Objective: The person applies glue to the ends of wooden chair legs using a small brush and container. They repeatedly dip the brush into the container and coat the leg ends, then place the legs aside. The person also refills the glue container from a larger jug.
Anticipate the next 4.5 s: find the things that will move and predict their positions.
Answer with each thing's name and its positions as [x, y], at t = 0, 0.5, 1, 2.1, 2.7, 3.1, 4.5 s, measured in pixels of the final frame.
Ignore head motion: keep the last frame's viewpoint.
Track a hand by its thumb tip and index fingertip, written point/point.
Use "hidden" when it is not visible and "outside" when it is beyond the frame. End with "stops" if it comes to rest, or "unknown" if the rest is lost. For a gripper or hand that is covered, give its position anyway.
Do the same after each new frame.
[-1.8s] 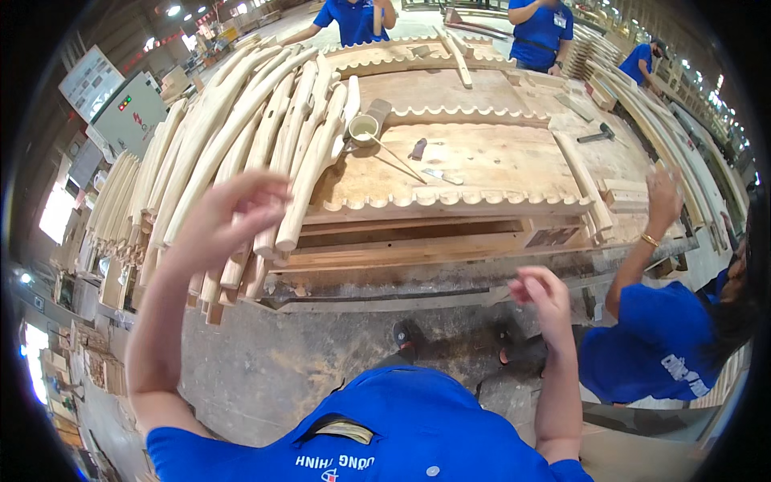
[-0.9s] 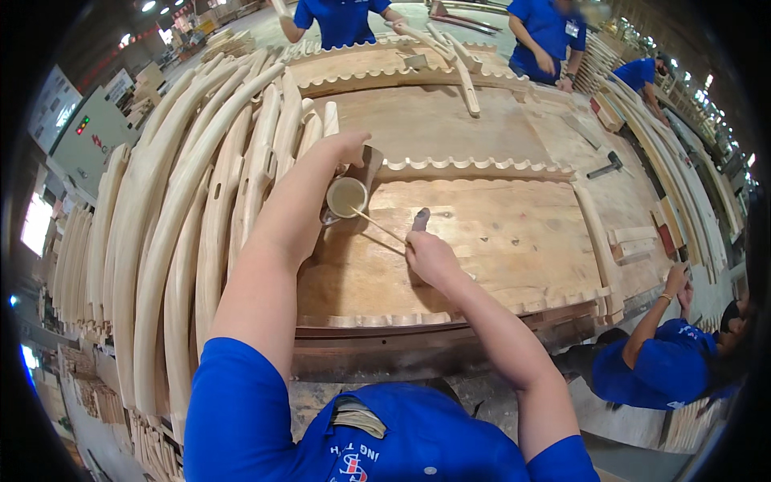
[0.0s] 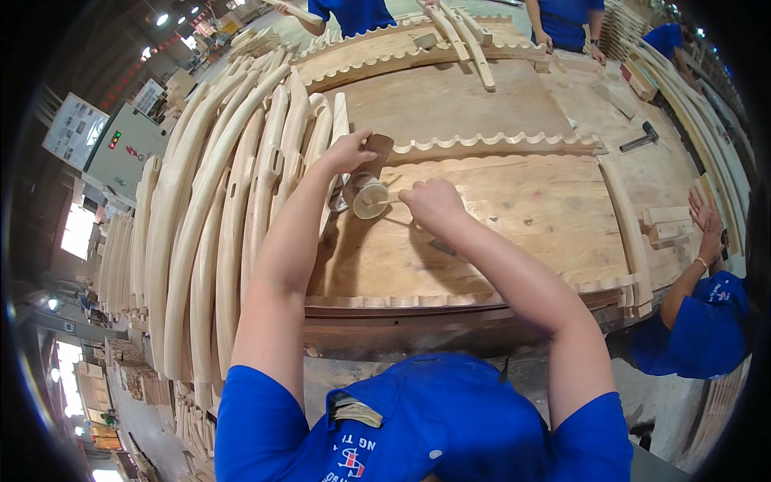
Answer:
thin wooden glue stick: [393, 200] [414, 187] [420, 199] [426, 185] [411, 193] [420, 184] [401, 246]
glue cup with brown holder: [369, 196] [385, 184] [391, 182] [382, 176] stops
curved wooden chair leg: hidden hidden hidden hidden hidden [276, 237] [354, 260]
left hand: [375, 156]/[371, 130] [377, 145]/[367, 126] [380, 144]/[372, 134] [328, 132]/[326, 119] [306, 341]/[269, 306] [265, 292]/[242, 268] [396, 387]/[367, 366]
right hand: [416, 204]/[414, 201] [439, 197]/[441, 192] [444, 206]/[440, 205] [445, 195]/[447, 193] [434, 206]/[430, 206] [436, 197]/[434, 198] [425, 255]/[423, 260]

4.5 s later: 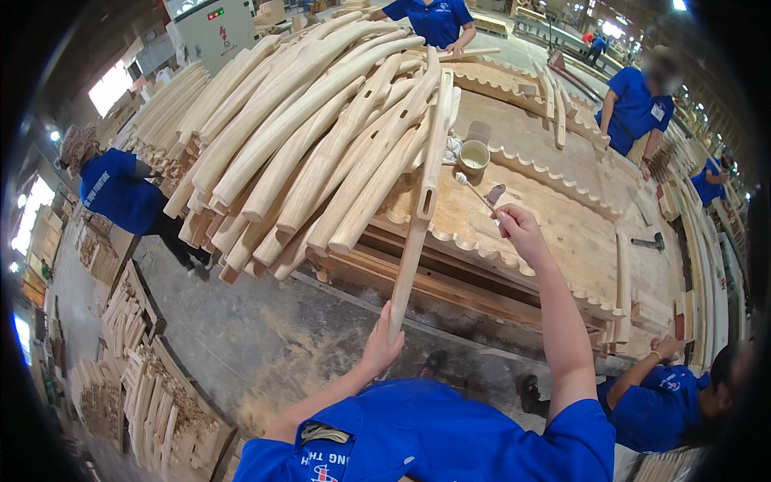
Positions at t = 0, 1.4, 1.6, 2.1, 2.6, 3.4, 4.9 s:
thin wooden glue stick: [483, 200] [462, 205] [468, 195] [465, 198] [465, 219] [463, 194] [461, 197]
right hand: [499, 213]/[493, 218] [473, 206]/[473, 206] [477, 199]/[477, 199] [473, 203]/[474, 203] [473, 224]/[475, 222] [481, 195]/[481, 194] [474, 201]/[476, 204]

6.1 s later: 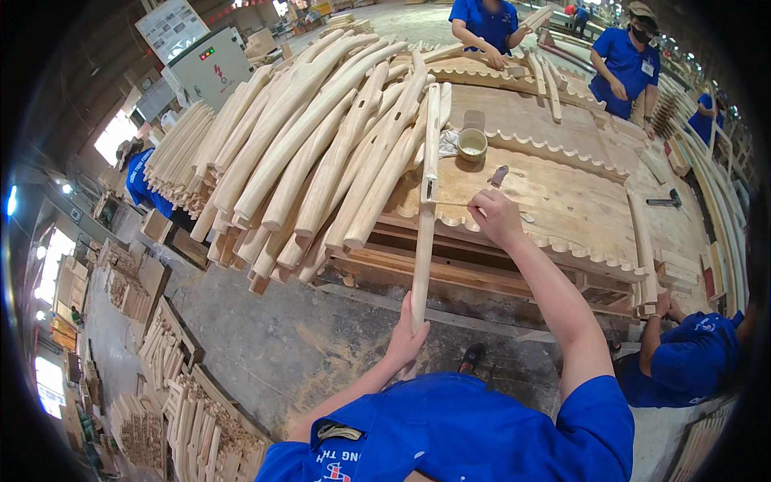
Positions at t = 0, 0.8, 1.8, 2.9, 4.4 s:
thin wooden glue stick: [463, 205] [469, 184] [480, 214] hidden [555, 178]
curved wooden chair leg: [429, 193] [433, 192] [432, 194] [629, 214] [637, 208]
left hand: [426, 325]/[407, 293] [429, 325]/[411, 295] [425, 328]/[413, 309] [644, 285]/[631, 283] [468, 135]/[467, 128]
right hand: [473, 206]/[476, 206] [479, 188]/[483, 189] [486, 220]/[484, 225] [680, 342]/[674, 339] [566, 194]/[562, 183]

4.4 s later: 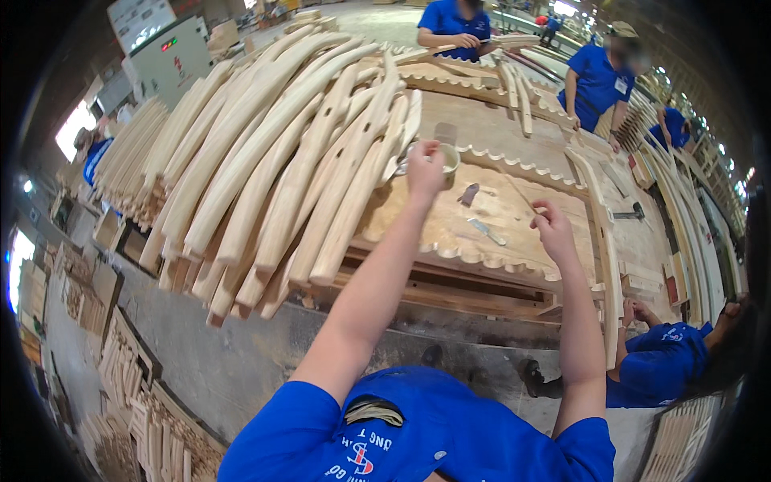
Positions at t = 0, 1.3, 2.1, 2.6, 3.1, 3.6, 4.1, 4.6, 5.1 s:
thin wooden glue stick: [525, 199] [468, 179] [464, 185] [463, 202] [457, 202] [455, 190] [459, 179] [451, 170] [460, 173]
glue cup with brown holder: [447, 158] [449, 168] [451, 171] [456, 171] [450, 171] [435, 162] stops
left hand: [436, 151]/[435, 143] [440, 145]/[439, 122] [443, 148]/[442, 124] [443, 147]/[443, 123] [438, 145]/[436, 120] [425, 134]/[413, 119] [417, 120]/[406, 120] [220, 155]/[202, 142] [367, 262]/[348, 218]
right hand: [537, 215]/[533, 204] [484, 181]/[480, 180] [485, 193]/[477, 188] [474, 210]/[467, 207] [469, 211]/[461, 208] [467, 206]/[466, 203] [470, 191]/[468, 187] [461, 179]/[458, 179] [461, 179]/[461, 180]

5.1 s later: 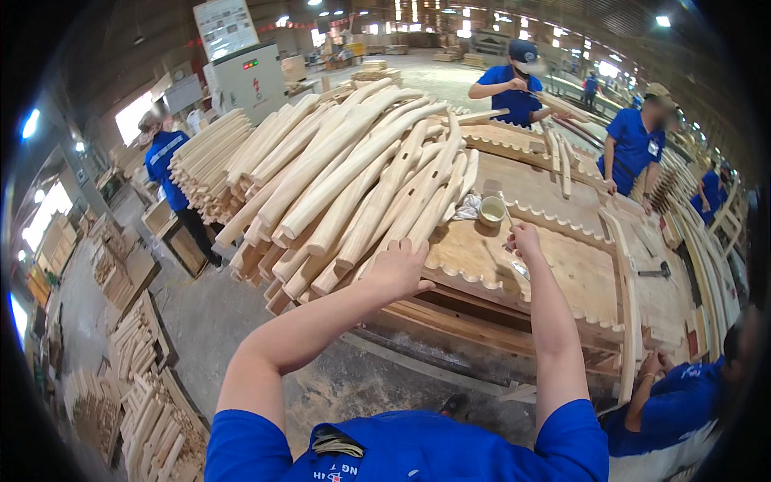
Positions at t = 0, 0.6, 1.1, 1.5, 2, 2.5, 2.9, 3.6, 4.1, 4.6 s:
thin wooden glue stick: [511, 223] [528, 221] [553, 239] [571, 246] [511, 249] [498, 248] [497, 243] [502, 246] [500, 242] [498, 254]
curved wooden chair leg: [430, 178] [422, 182] [405, 175] [453, 203] [453, 241] [461, 249] stops
left hand: [429, 278]/[419, 241] [419, 233]/[393, 224] [408, 206]/[392, 221] [465, 321]/[450, 317] [456, 368]/[447, 364] [450, 373]/[443, 368] stops
right hand: [511, 228]/[511, 229] [532, 235]/[534, 234] [558, 253]/[555, 254] [572, 258]/[570, 259] [528, 261]/[523, 264] [514, 257]/[511, 259] [511, 248]/[510, 246] [514, 253]/[513, 252] [510, 251]/[509, 250] [517, 255]/[516, 255]

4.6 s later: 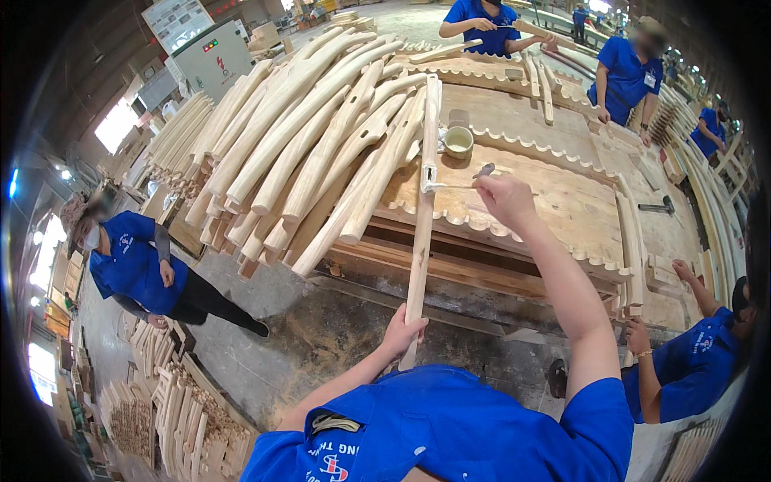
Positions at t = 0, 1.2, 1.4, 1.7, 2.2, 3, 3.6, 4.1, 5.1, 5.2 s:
thin wooden glue stick: [460, 187] [448, 184] [446, 184] [465, 171] [462, 180] [472, 191] [473, 196] [467, 180] [474, 198] [473, 199]
curved wooden chair leg: [428, 183] [437, 197] [438, 190] stops
right hand: [482, 187]/[481, 187] [450, 181]/[443, 172] [463, 171]/[461, 168] [487, 170]/[487, 172] [475, 184]/[477, 184] [486, 199]/[489, 198] [489, 203]/[493, 204] [479, 185]/[477, 183] [487, 202]/[484, 200] [486, 203]/[484, 200]

